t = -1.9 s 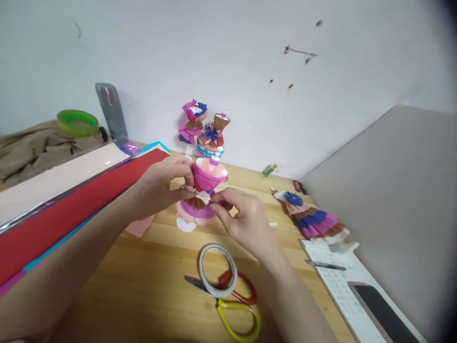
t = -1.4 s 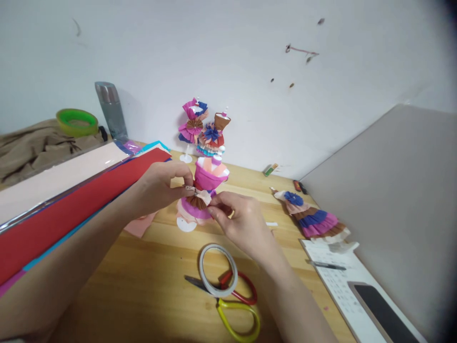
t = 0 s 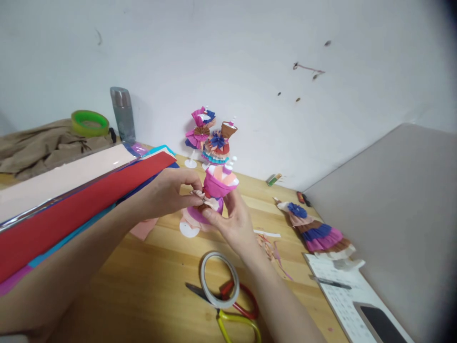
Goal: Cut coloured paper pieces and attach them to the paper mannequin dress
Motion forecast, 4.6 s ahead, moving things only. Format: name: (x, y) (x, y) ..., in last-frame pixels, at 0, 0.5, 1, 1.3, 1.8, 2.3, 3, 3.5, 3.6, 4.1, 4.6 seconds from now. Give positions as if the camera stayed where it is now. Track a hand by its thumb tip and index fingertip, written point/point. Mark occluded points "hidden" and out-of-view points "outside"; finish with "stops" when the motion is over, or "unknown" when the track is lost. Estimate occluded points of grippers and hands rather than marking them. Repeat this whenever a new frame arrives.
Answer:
left hand: (201, 199)/(197, 197) (199, 182)/(193, 190) (194, 197)/(193, 194) (191, 203)/(192, 203) (179, 211)/(181, 218) (181, 199)/(191, 202) (188, 211)/(187, 216) (193, 200)/(202, 187) (203, 201)/(209, 191) (210, 201)/(207, 193) (213, 206)/(207, 197)
right hand: (201, 206)/(209, 183) (206, 201)/(209, 187) (208, 200)/(208, 188) (207, 200)/(209, 189) (207, 199)/(209, 189) (206, 200)/(208, 188) (207, 198)/(209, 188) (206, 198)/(208, 184) (206, 198)/(208, 184) (203, 201)/(206, 185) (209, 212)/(207, 192)

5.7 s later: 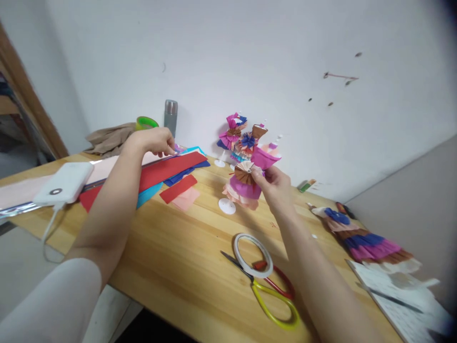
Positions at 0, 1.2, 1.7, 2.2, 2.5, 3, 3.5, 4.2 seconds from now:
turquoise crepe paper sheet: (150, 193) (150, 193) (155, 173) (153, 173) (158, 173) (148, 192) (144, 203) (143, 209)
stack of coloured crepe paper with red top sheet: (149, 175) (140, 179) (146, 174) (147, 171) (149, 171) (146, 175) (149, 184) (154, 179)
left hand: (174, 157)/(172, 156) (168, 183)/(175, 166) (161, 170)/(171, 163) (162, 168)/(169, 163) (163, 168)/(168, 165) (165, 168)/(166, 165) (170, 185)/(171, 173) (171, 169)/(171, 165)
right hand: (252, 169)/(251, 166) (277, 165)/(285, 151) (150, 227)/(134, 223) (129, 211)/(127, 215) (137, 209)/(134, 214) (151, 207)/(147, 212) (164, 204)/(154, 203) (157, 201)/(153, 204)

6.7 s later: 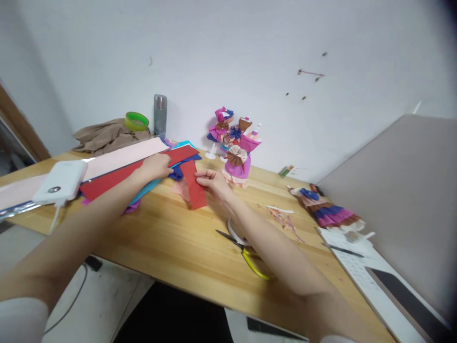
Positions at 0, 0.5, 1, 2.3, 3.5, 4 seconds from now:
turquoise crepe paper sheet: (146, 191) (146, 191) (146, 191) (146, 191) (146, 191) (115, 181)
stack of coloured crepe paper with red top sheet: (136, 173) (135, 174) (135, 174) (135, 174) (132, 172) (127, 170)
small red paper piece: (193, 185) (216, 201) (166, 175) (175, 183) (181, 167) (177, 166)
small pale pink paper piece: (181, 190) (181, 190) (188, 188) (182, 157) (181, 178) (185, 165)
left hand: (175, 172)/(172, 171) (215, 190)/(212, 203) (162, 173)/(158, 173) (174, 186)/(173, 188) (152, 170)/(155, 171) (145, 161)/(147, 162)
right hand: (195, 180)/(196, 176) (214, 196)/(216, 194) (209, 196)/(196, 189) (195, 172)/(189, 172) (189, 173)/(182, 172) (180, 173)/(178, 174)

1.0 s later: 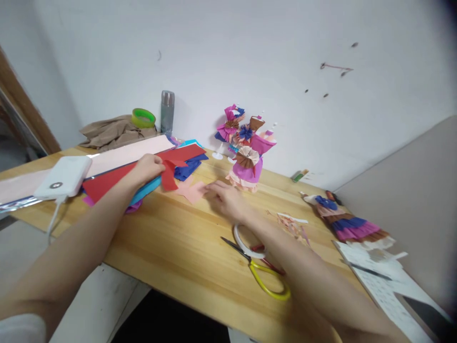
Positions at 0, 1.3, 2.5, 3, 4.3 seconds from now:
turquoise crepe paper sheet: (146, 190) (146, 190) (146, 190) (115, 180) (175, 161)
small red paper piece: (169, 175) (182, 186) (187, 168) (183, 167) hidden
small pale pink paper piece: (192, 191) (189, 158) (186, 180) (191, 165) hidden
left hand: (165, 172)/(162, 172) (177, 187)/(177, 188) (155, 168)/(159, 170) (148, 159)/(151, 160) (171, 168)/(168, 172)
right hand: (214, 199)/(201, 191) (201, 173)/(194, 173) (194, 174)/(187, 172) (185, 173)/(183, 174) (172, 162)/(172, 162)

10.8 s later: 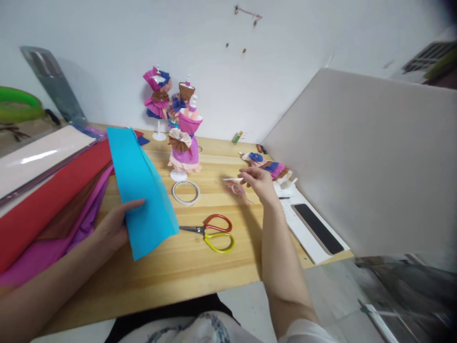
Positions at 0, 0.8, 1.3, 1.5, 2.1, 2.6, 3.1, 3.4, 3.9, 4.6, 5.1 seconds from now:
red and yellow handled scissors: (211, 232) (211, 232) (208, 236) (213, 239) (216, 248) (204, 245) (205, 244) (206, 246) (208, 246) (208, 248) (204, 244)
turquoise crepe paper sheet: (141, 194) (146, 195) (147, 194) (145, 194) (147, 193) stops
left hand: (150, 203)/(149, 194) (151, 199)/(162, 198) (157, 210)/(161, 200) (153, 204)/(161, 198) (157, 211)/(159, 194) (157, 212)/(163, 196) stops
right hand: (239, 173)/(237, 173) (173, 209)/(170, 206) (220, 241)/(201, 224) (223, 247)/(204, 226) (230, 246)/(199, 251) (212, 235)/(189, 248) (213, 236)/(189, 247) (212, 237)/(191, 248) (211, 237)/(192, 250) (198, 240)/(194, 252) (202, 233)/(189, 246)

